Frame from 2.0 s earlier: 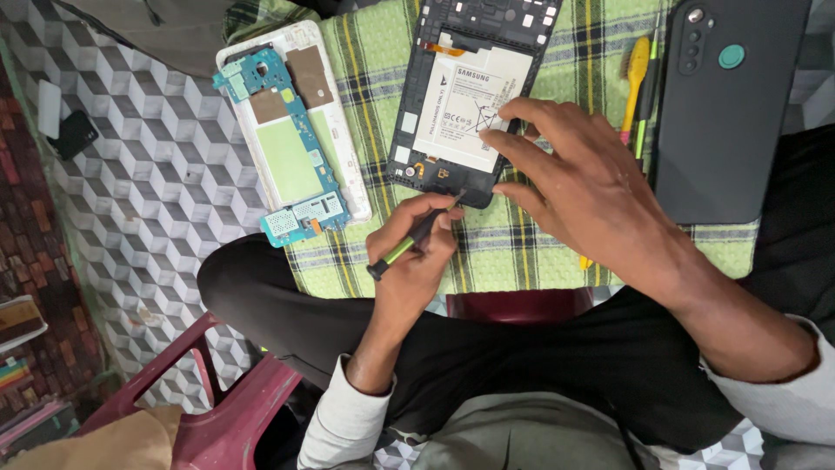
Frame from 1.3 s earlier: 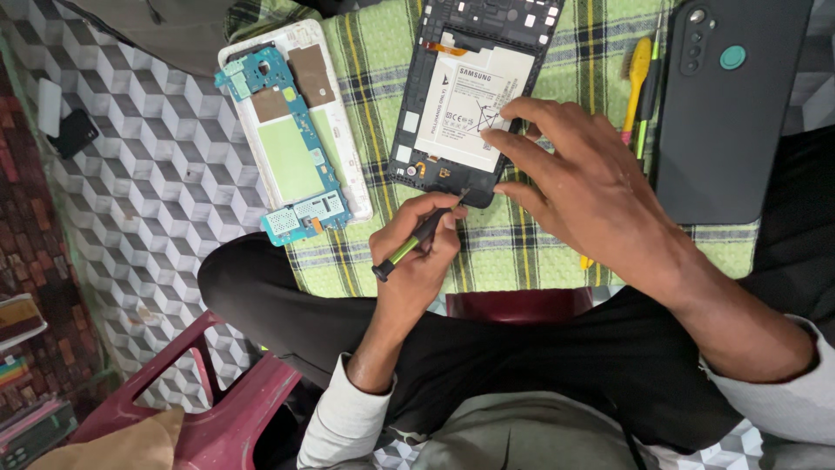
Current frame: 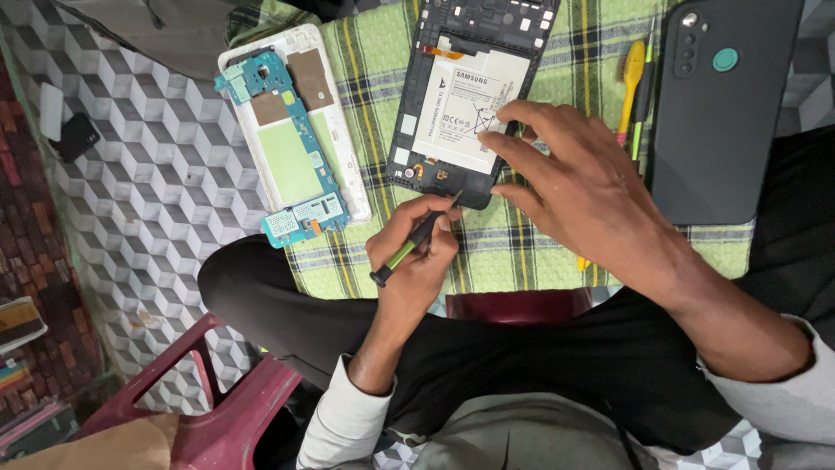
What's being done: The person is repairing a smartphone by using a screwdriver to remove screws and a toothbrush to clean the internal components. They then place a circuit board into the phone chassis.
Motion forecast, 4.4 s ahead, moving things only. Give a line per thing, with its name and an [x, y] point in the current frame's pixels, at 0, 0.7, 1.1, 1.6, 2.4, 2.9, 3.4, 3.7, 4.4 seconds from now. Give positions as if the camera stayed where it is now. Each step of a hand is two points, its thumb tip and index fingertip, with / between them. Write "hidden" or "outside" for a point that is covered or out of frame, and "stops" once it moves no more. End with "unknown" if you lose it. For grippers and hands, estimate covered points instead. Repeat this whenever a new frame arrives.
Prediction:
black phone chassis with white battery: [470, 91] [475, 92] [481, 105] [481, 105] [484, 108] [481, 111] [481, 109] [470, 132] [482, 114]
green and black screwdriver: [415, 242] [380, 251] [354, 162] hidden hidden hidden hidden hidden [367, 108]
left hand: [445, 219]/[442, 201] [412, 218]/[413, 200] [357, 156]/[346, 93] [371, 155]/[376, 111] [412, 150]/[393, 108] [436, 162]/[395, 100] [430, 149]/[381, 83] [429, 145]/[412, 98] [423, 157]/[404, 110]
right hand: [497, 198]/[488, 140] [507, 193]/[498, 139] [562, 139]/[556, 120] [600, 115]/[591, 103] [494, 149]/outside [495, 154]/outside [493, 133]/outside [480, 142]/[534, 20] [496, 141]/[487, 95]

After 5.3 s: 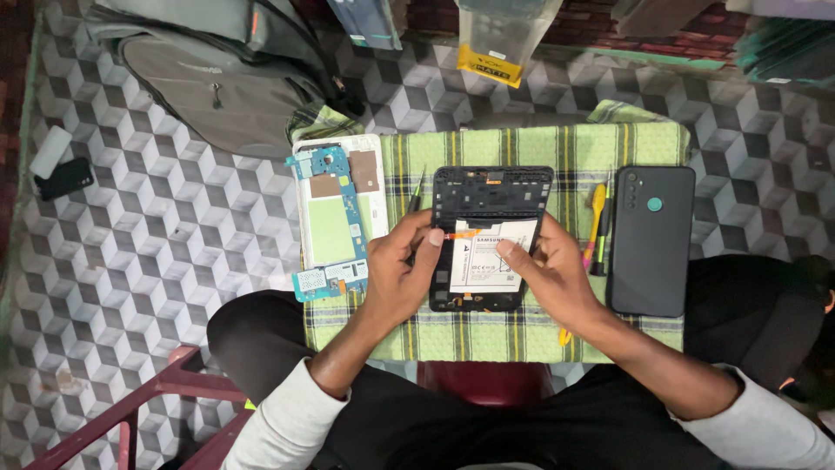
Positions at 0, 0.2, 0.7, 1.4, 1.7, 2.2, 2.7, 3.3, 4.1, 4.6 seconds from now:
black phone chassis with white battery: [488, 238] [486, 239] [482, 242] [481, 242] [485, 243] [486, 244] [494, 244] [493, 247] [472, 256] [472, 237]
left hand: [438, 232]/[443, 213] [442, 237]/[442, 214] [449, 238]/[447, 224] [443, 237]/[444, 227] [445, 238]/[446, 227] [315, 291]/[316, 272] [296, 299]/[299, 296] [376, 296]/[377, 296] [230, 219]/[239, 210] [422, 263]/[406, 210]
right hand: [502, 247]/[498, 222] [501, 247]/[498, 223] [498, 248]/[495, 225] [496, 251]/[493, 227] [498, 252]/[495, 228] [504, 253]/[496, 228] [511, 249]/[503, 227] [512, 254]/[508, 229] [497, 260]/[486, 236] [493, 268]/[491, 218]

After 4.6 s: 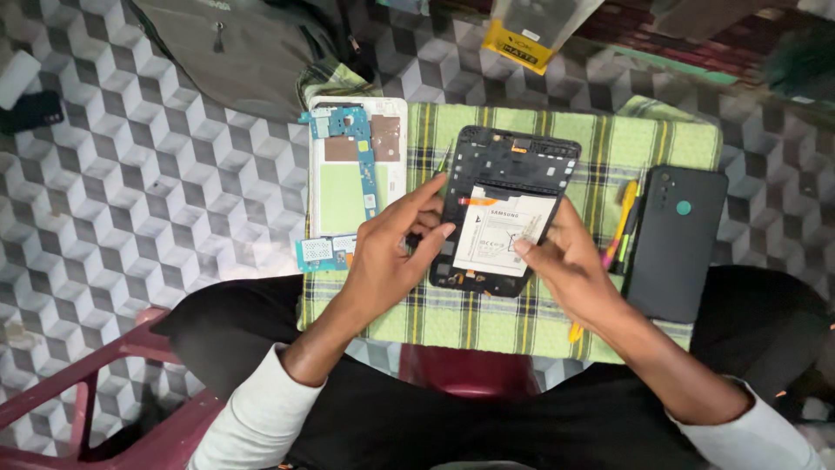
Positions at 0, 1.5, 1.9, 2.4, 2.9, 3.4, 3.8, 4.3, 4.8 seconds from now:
black phone chassis with white battery: [502, 211] [500, 221] [491, 227] [502, 229] [509, 229] [507, 227] [511, 225] stops
left hand: [448, 231]/[442, 174] [473, 260]/[458, 183] [471, 260]/[460, 212] [479, 274]/[459, 211] [461, 270]/[461, 216] [454, 279]/[459, 214] [470, 281]/[464, 213] [467, 281]/[465, 214] [471, 276]/[465, 216]
right hand: [519, 245]/[521, 194] [507, 239]/[510, 195] [502, 243]/[506, 201] [508, 244]/[515, 203] [519, 255]/[529, 207] [526, 275]/[531, 203] [523, 272]/[535, 204] [522, 266]/[535, 205] [520, 261]/[527, 209]

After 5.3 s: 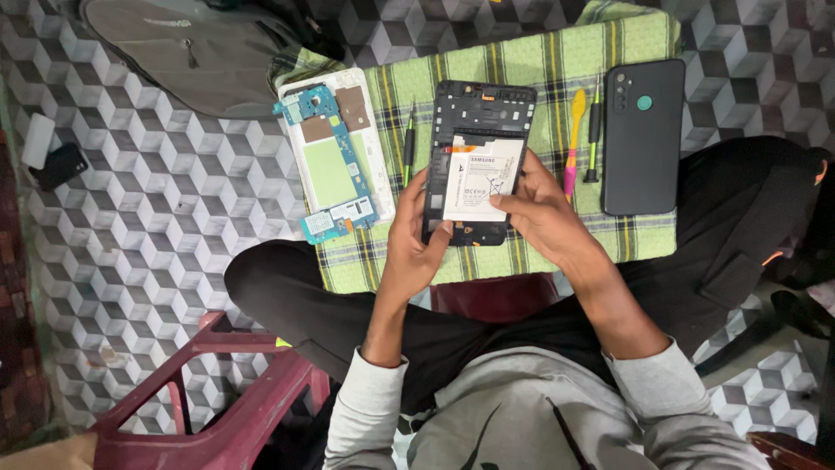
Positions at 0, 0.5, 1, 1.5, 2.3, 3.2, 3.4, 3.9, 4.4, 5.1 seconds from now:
black phone chassis with white battery: [479, 163] [488, 166] [495, 174] [499, 183] [501, 183] [484, 155] [483, 155] [480, 157] [474, 157] [470, 161]
left hand: [448, 224]/[428, 168] [460, 232]/[442, 174] [467, 252]/[455, 191] [473, 276]/[469, 202] [474, 281]/[475, 207] [431, 203]/[438, 173] [431, 201]/[437, 174] [428, 203]/[433, 173] [423, 198]/[428, 169] [364, 221]/[340, 188]
right hand: [493, 199]/[493, 145] [499, 185]/[497, 143] [501, 191]/[497, 154] [500, 196]/[497, 154] [502, 195]/[496, 153] [504, 177]/[500, 139] [504, 178]/[499, 140] [501, 181]/[495, 142] [496, 186]/[488, 146] [495, 189]/[490, 146]

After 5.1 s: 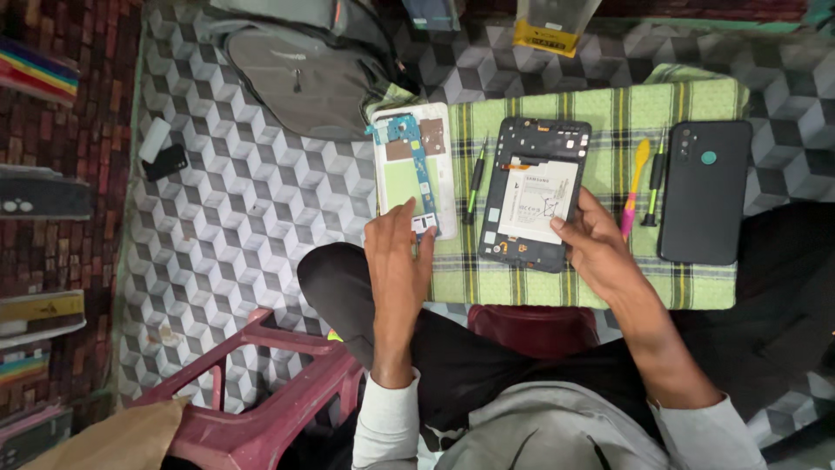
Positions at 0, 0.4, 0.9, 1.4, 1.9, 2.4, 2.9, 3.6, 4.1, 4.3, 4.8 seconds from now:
blue circuit board: [420, 170] [421, 171] [427, 167] [426, 170] [433, 173] [490, 193] [507, 176] [548, 165] [563, 180] [563, 210] [592, 196]
yellow and pink toothbrush: [629, 213] [629, 213] [629, 213] [629, 213] [637, 203] [639, 200] [622, 196] stops
left hand: [430, 234]/[415, 201] [445, 240]/[428, 200] [456, 251]/[438, 204] [457, 256]/[440, 209] [465, 258]/[451, 212] [499, 288]/[494, 230] [467, 208]/[476, 193] [476, 178]/[484, 166] [462, 182]/[471, 148] [475, 181]/[479, 156] [473, 179]/[464, 156]
right hand: [555, 221]/[553, 182] [547, 226]/[544, 186] [558, 217]/[567, 177] [593, 213]/[597, 191] [624, 222]/[638, 208] [618, 223]/[628, 221] [593, 218]/[632, 149] [627, 180]/[615, 171] [597, 202]/[586, 191] [568, 233]/[552, 219] [590, 194]/[573, 205]

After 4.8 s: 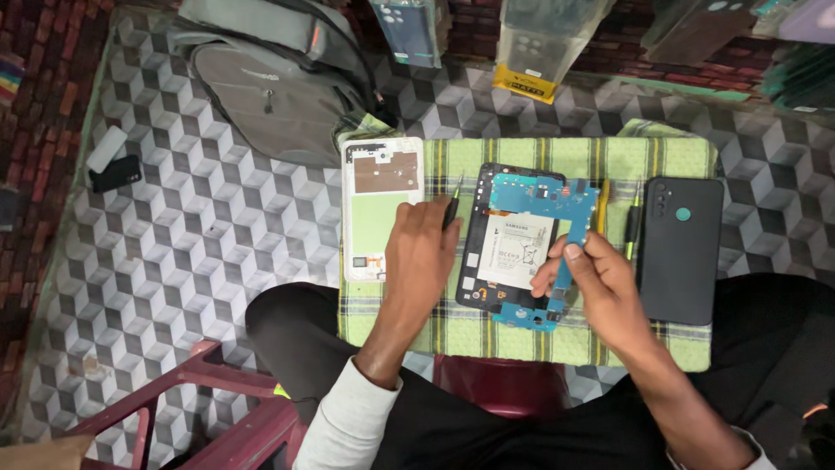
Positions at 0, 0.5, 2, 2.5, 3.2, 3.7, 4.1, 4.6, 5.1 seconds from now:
blue circuit board: [571, 245] [570, 251] [549, 266] [535, 301] [543, 287] [569, 324] [574, 313] [578, 301] [564, 302]
green and black screwdriver: [451, 211] [425, 226] [434, 261] [450, 288] [455, 290] [467, 264] [462, 261] [493, 290] [465, 275]
left hand: [453, 222]/[445, 197] [421, 219]/[435, 196] [485, 282]/[471, 232] [509, 311]/[490, 266] [515, 318]/[497, 262] [502, 280]/[510, 235] [500, 266]/[499, 221] [516, 281]/[512, 253] [493, 261]/[486, 236]
right hand: [572, 246]/[554, 256] [569, 258]/[547, 264] [559, 259]/[524, 273] [528, 276]/[507, 301] [533, 293]/[507, 257] [569, 288]/[539, 259] [582, 271]/[552, 249] [588, 261]/[568, 236] [563, 258]/[548, 244]

